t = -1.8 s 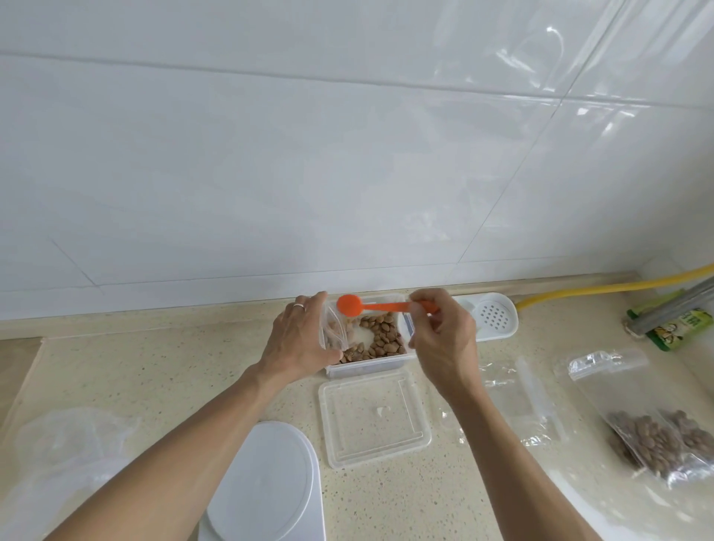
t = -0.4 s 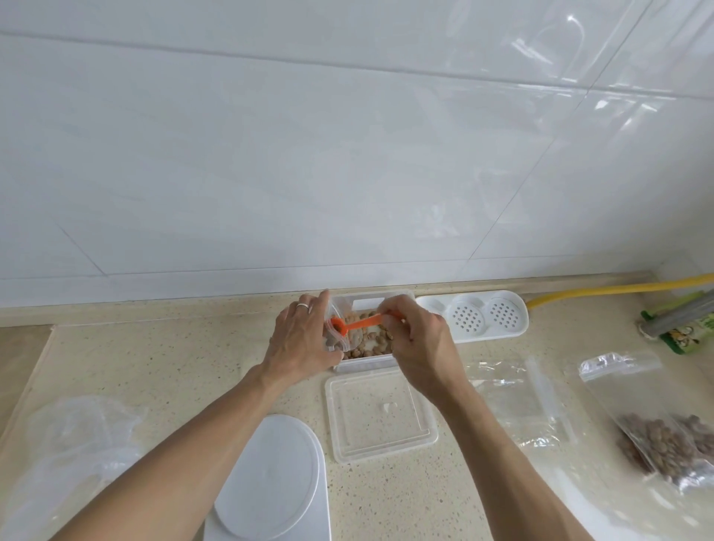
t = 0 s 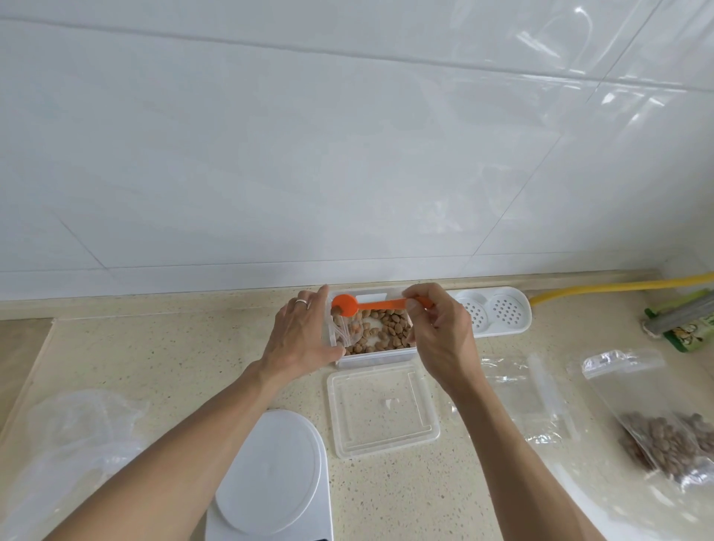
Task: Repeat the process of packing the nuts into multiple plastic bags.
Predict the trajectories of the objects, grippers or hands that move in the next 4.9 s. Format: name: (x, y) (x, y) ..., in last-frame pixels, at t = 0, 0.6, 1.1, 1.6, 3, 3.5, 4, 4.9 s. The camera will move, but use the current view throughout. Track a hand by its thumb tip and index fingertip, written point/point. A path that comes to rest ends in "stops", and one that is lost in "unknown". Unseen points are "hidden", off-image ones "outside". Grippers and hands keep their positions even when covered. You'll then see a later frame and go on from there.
orange plastic spoon: (385, 305) (386, 299) (385, 335) (420, 322) outside outside stops
clear zip bag: (336, 330) (333, 331) (331, 328) (336, 325) (438, 472) (447, 482) (401, 472) (265, 461)
left hand: (342, 345)/(327, 284) (344, 347)/(325, 282) (344, 346)/(321, 281) (348, 342)/(326, 277) (462, 519)/(453, 393) (475, 539)/(466, 401) (419, 479)/(420, 396) (278, 425)/(286, 395)
right hand: (411, 300)/(403, 301) (413, 293)/(403, 293) (408, 335)/(399, 333) (447, 329)/(443, 323) outside (532, 512)/(508, 520) (456, 424)/(442, 441) (364, 432)/(374, 419)

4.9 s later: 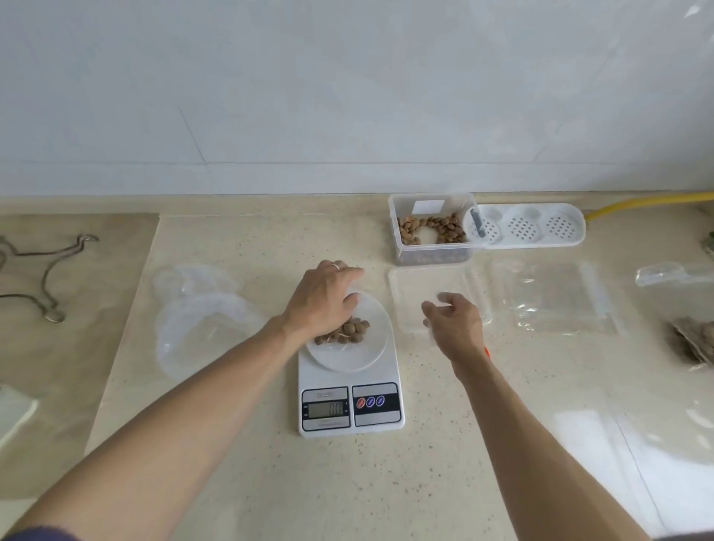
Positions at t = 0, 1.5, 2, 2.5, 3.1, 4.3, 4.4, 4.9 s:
clear zip bag: (344, 319) (356, 320) (371, 315) (420, 253) (450, 252) (458, 213) (464, 217) (635, 237)
left hand: (354, 291)/(359, 271) (364, 299)/(355, 267) (421, 285)/(412, 282) (424, 198)/(420, 216) (467, 181)/(463, 200) (462, 137)/(459, 153) (474, 142)/(472, 155) (641, 173)/(649, 186)
right hand: (427, 303)/(434, 299) (450, 305)/(460, 294) (434, 335)/(435, 333) (471, 235)/(471, 249) (504, 209)/(498, 230) (535, 180)/(527, 202) (545, 182)/(538, 201) (635, 251)/(622, 258)

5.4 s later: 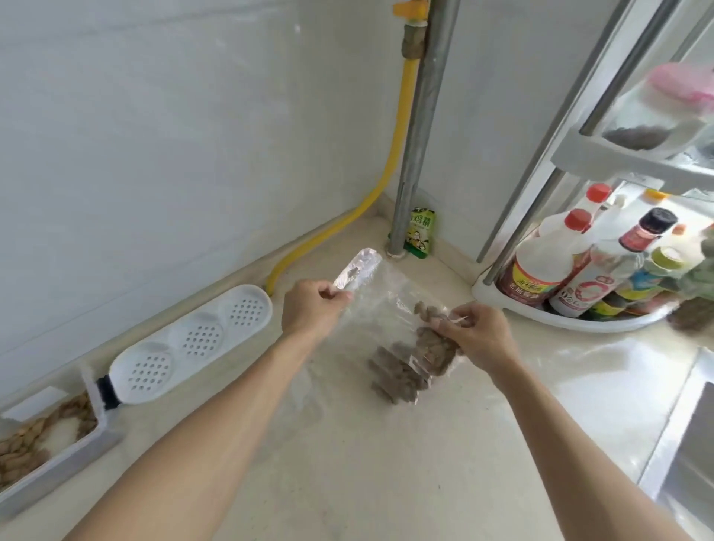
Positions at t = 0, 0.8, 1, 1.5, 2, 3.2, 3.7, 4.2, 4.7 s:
clear zip bag: (396, 312) (410, 318) stops
clear zip bag: (288, 407) (288, 407) (288, 407) (288, 407) (259, 406) outside outside stops
left hand: (349, 292)/(334, 312) (371, 294)/(353, 287) (337, 310)/(321, 299) (250, 430)/(215, 363) (219, 391)/(227, 382) outside outside outside outside
right hand: (426, 321)/(447, 320) (439, 319)/(457, 313) (381, 320)/(399, 310) (281, 390)/(305, 351) (287, 369)/(294, 357) outside outside outside outside

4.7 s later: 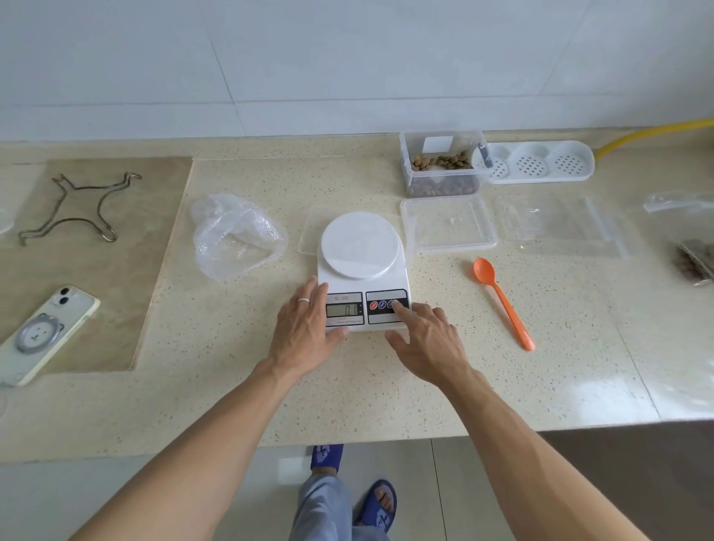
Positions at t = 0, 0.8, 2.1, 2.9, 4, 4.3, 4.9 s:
orange plastic spoon: (503, 301) (498, 298) (454, 155) (482, 132) (460, 149) (462, 147) (454, 153)
clear zip bag: (351, 239) (351, 239) (418, 183) (415, 158) (394, 153) (393, 158) (395, 162)
left hand: (348, 323)/(321, 278) (438, 265)/(442, 228) (414, 145)/(424, 155) (388, 144)/(384, 159) (411, 173)/(403, 122) (410, 177)/(398, 127) (412, 179)/(395, 131)
right hand: (388, 329)/(395, 296) (502, 309)/(501, 306) (433, 184)/(426, 185) (452, 167)/(444, 161) (461, 157)/(450, 163) (477, 150)/(476, 137) (471, 147)/(467, 146)

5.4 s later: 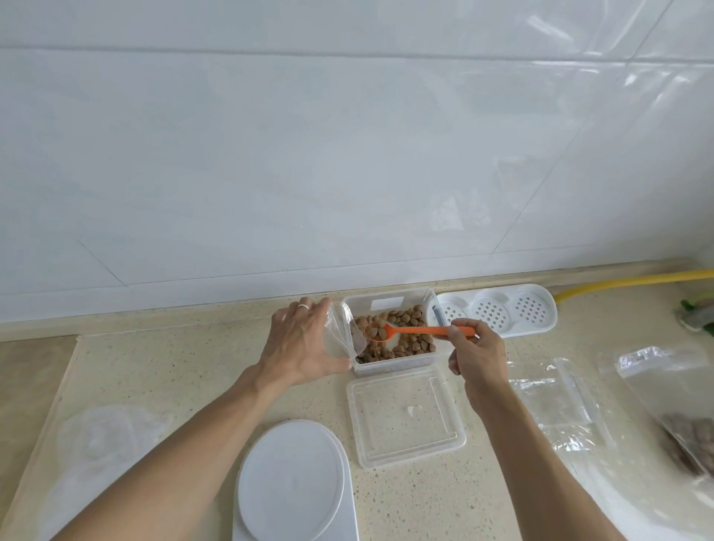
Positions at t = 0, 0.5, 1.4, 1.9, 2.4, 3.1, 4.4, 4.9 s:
orange plastic spoon: (422, 330) (401, 320) (441, 321) (409, 346) (435, 319) (449, 302) (413, 318) (422, 305)
clear zip bag: (337, 334) (367, 325) (342, 335) (339, 338) (354, 329) (361, 331) (349, 336) (347, 338)
left hand: (356, 360)/(331, 299) (388, 355)/(365, 280) (357, 357)/(333, 291) (354, 361)/(337, 293) (364, 354)/(348, 294) (377, 346)/(356, 287) (365, 355)/(344, 290) (365, 358)/(341, 289)
right hand: (452, 326)/(451, 324) (427, 307)/(424, 307) (464, 309)/(455, 308) (432, 343)/(425, 339) (463, 321)/(457, 316) (475, 302)/(469, 299) (445, 318)/(436, 316) (454, 308)/(445, 304)

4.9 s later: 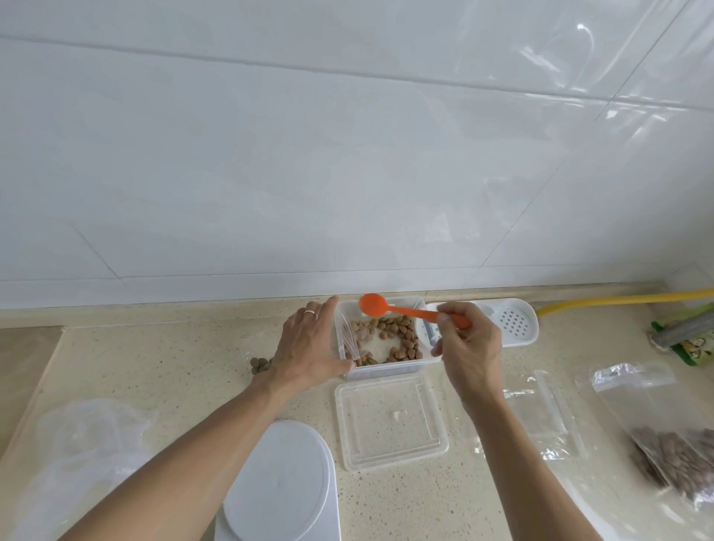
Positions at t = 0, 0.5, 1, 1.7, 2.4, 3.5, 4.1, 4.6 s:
orange plastic spoon: (414, 312) (386, 337) (411, 339) (390, 326) (499, 530) outside outside hidden
clear zip bag: (338, 341) (336, 341) (339, 341) (344, 337) (411, 450) (392, 494) (273, 475) (269, 484)
left hand: (355, 362)/(335, 293) (354, 362)/(335, 293) (354, 361)/(336, 292) (358, 354)/(336, 286) (441, 487)/(426, 370) (416, 525)/(420, 405) (291, 432)/(295, 442) (254, 455)/(255, 417)
right hand: (443, 316)/(435, 312) (407, 338)/(399, 339) (433, 345)/(431, 339) (418, 321)/(407, 319) (518, 538)/(526, 535) (451, 480)/(435, 494) (386, 465)/(382, 472) (367, 456)/(388, 428)

